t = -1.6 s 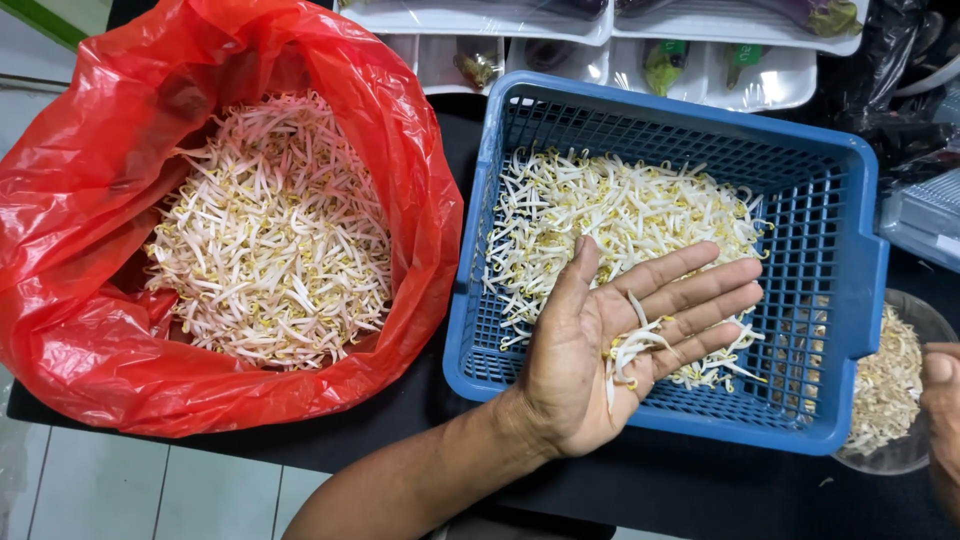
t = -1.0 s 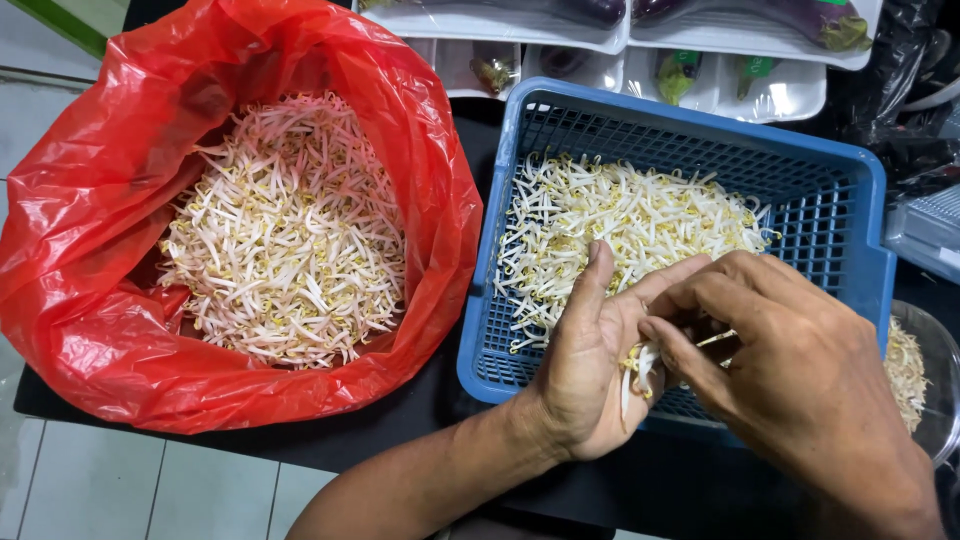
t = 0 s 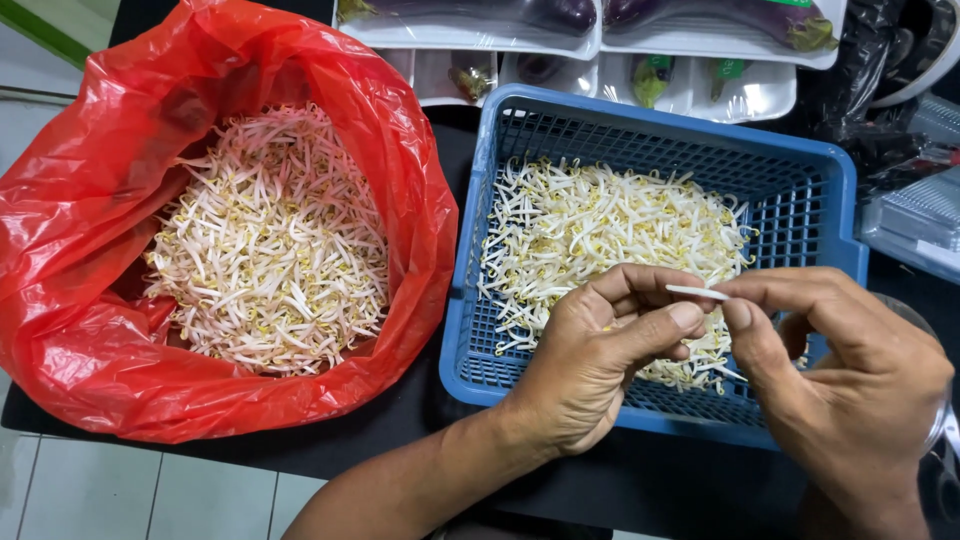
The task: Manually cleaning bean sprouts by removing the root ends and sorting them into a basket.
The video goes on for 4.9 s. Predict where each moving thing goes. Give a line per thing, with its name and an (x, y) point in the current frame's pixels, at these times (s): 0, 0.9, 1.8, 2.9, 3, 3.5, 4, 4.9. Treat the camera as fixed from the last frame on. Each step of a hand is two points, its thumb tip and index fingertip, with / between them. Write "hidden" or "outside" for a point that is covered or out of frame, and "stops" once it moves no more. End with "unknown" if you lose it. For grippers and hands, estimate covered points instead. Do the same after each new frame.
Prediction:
small handful of bean sprouts: (613, 347) (619, 346) (607, 355) (611, 353) (611, 353) (621, 361) (609, 367) (606, 360)
left hand: (694, 320)/(694, 288) (573, 235)/(697, 253) (647, 318)/(683, 286) (609, 259)/(679, 285) (592, 253)/(695, 276) (596, 252)/(702, 268) (592, 260)/(693, 277) (685, 325)/(691, 315)
right hand: (729, 293)/(730, 301) (854, 392)/(864, 361) (681, 332)/(693, 327) (892, 390)/(895, 398) (908, 378)/(897, 383) (664, 369)/(665, 314) (644, 365)/(638, 344) (710, 321)/(717, 328)

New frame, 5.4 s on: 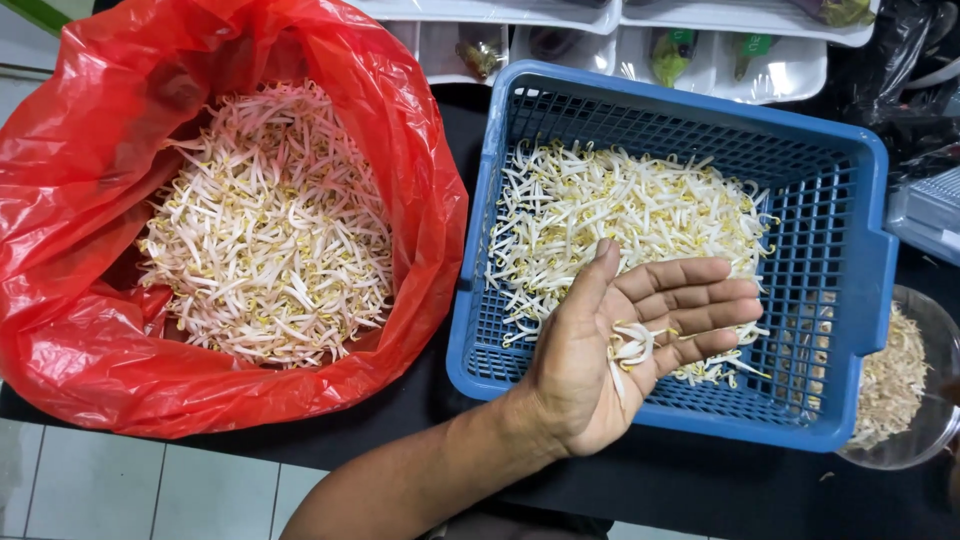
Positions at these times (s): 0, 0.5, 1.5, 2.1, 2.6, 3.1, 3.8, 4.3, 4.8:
small handful of bean sprouts: (630, 347) (648, 350) (649, 337) (660, 346) (645, 350) (649, 357) (644, 359) (640, 360) (652, 364)
left hand: (611, 239)/(725, 272) (607, 231)/(739, 250) (734, 333)/(728, 289) (693, 279)/(712, 303) (610, 229)/(740, 260) (628, 240)/(750, 259) (738, 342)/(736, 314) (619, 242)/(737, 289) (627, 241)/(744, 264)
right hand: (925, 359)/(905, 356) (706, 379)/(721, 341) (741, 295)/(769, 295) (782, 302)/(786, 297) (938, 360)/(926, 366) (693, 369)/(698, 317) (750, 323)/(759, 324) (941, 356)/(920, 358) (714, 387)/(719, 341)

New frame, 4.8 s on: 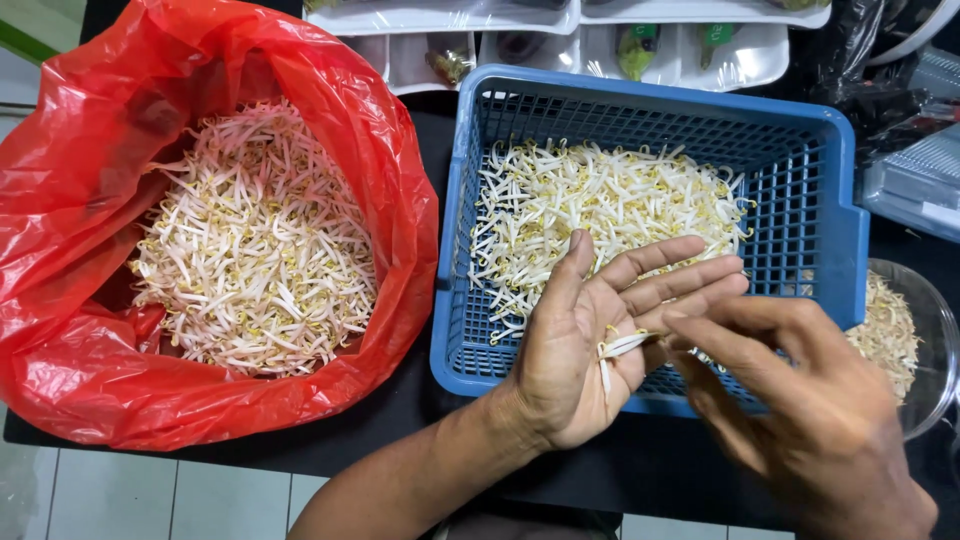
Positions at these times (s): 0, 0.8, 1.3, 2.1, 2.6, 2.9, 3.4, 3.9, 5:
small handful of bean sprouts: (618, 348) (604, 345) hidden hidden (617, 338) (604, 342) (585, 342) hidden (583, 333)
single white bean sprout: hidden (691, 328) (702, 302) hidden hidden hidden hidden hidden hidden
single white bean sprout: hidden hidden hidden hidden hidden hidden (620, 329) (662, 279) hidden
left hand: (585, 231)/(701, 246) (619, 264)/(686, 264) (672, 289)/(682, 297) (659, 273)/(655, 281) (551, 220)/(699, 237) (543, 224)/(684, 235) (574, 237)/(666, 250) (664, 293)/(671, 277) (520, 234)/(640, 232)
right hand: (682, 368)/(681, 322) (696, 327)/(704, 313) (710, 298)/(731, 296) (859, 322)/(842, 315) (874, 357)/(892, 330) (643, 361)/(626, 343) (643, 331)/(635, 300) (688, 287)/(702, 282) (648, 441)/(675, 379)

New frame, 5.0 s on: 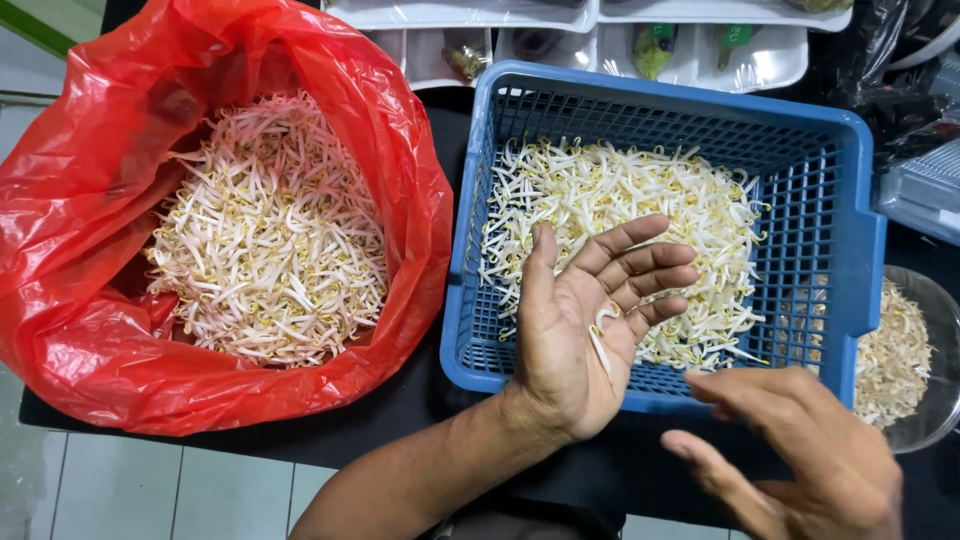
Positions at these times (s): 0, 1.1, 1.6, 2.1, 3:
small handful of bean sprouts: (602, 327) hidden (631, 324) (619, 325) (721, 322)
left hand: (540, 225)/(662, 226) (714, 308)/(711, 301) (635, 244)/(684, 273) (569, 225)/(692, 232) (735, 339)/(728, 315)
right hand: (664, 437)/(694, 376) (723, 292)/(732, 314) (814, 303)/(805, 308) (877, 360)/(883, 317) (731, 311)/(737, 325)

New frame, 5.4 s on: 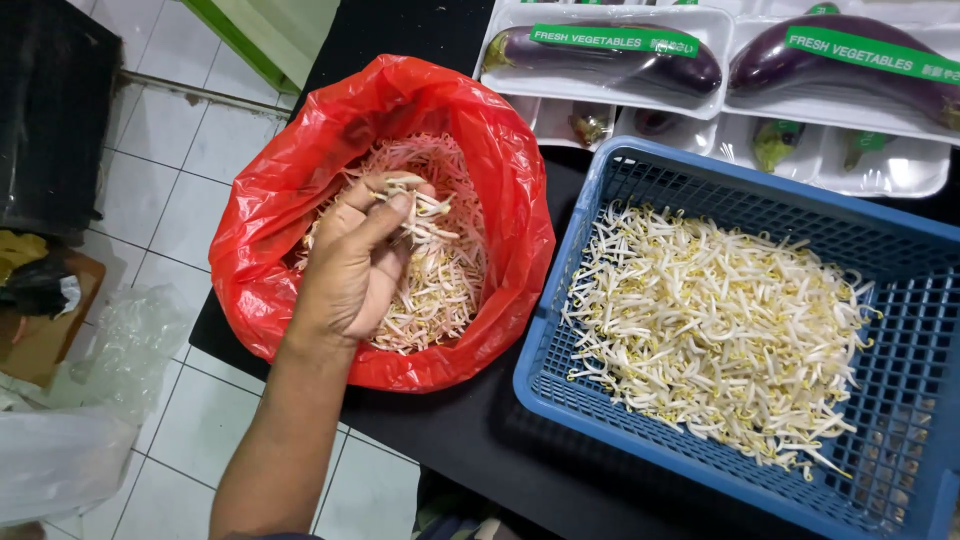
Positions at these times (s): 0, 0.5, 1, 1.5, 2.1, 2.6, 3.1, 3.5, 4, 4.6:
larger handful of bean sprouts: (415, 207) (425, 247) (458, 250) (418, 250) (481, 253) (616, 263) (572, 238) (576, 240) (619, 259) (806, 332)
left hand: (411, 203)/(416, 179) (402, 205)/(420, 173) (438, 206)/(434, 190) (410, 213)/(419, 173) (478, 205)/(491, 235) (619, 213)/(657, 175) (572, 180)/(604, 198) (567, 179)/(616, 210) (634, 205)/(673, 224) (899, 312)/(916, 315)

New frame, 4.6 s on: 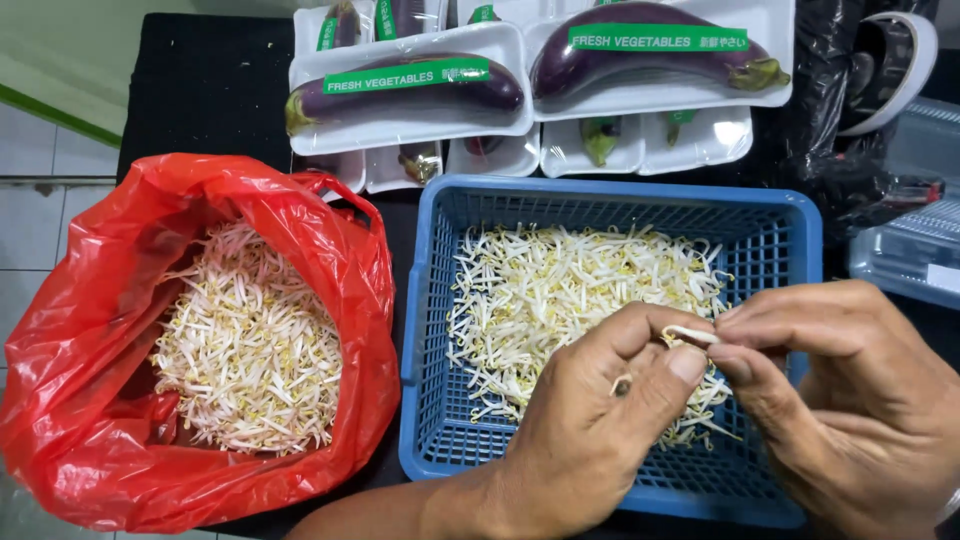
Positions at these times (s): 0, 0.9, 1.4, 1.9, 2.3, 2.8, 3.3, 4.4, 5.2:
single white bean sprout: (689, 333) (680, 356) (680, 363) hidden hidden hidden hidden hidden hidden
single white bean sprout: hidden hidden hidden hidden hidden hidden (684, 340) (665, 334) hidden
left hand: (690, 354)/(715, 343) (696, 365)/(694, 374) (704, 373)/(712, 395) (623, 294)/(661, 382) (620, 288)/(707, 350) (621, 298)/(703, 314) (639, 325)/(678, 341) (675, 352)/(671, 344) (590, 293)/(707, 305)
right hand: (723, 344)/(741, 333) (714, 381)/(708, 347) (730, 369)/(732, 370) (943, 439)/(938, 424) (890, 427)/(894, 411) (645, 390)/(653, 353) (678, 367)/(701, 326) (695, 343)/(699, 352) (874, 435)/(901, 421)

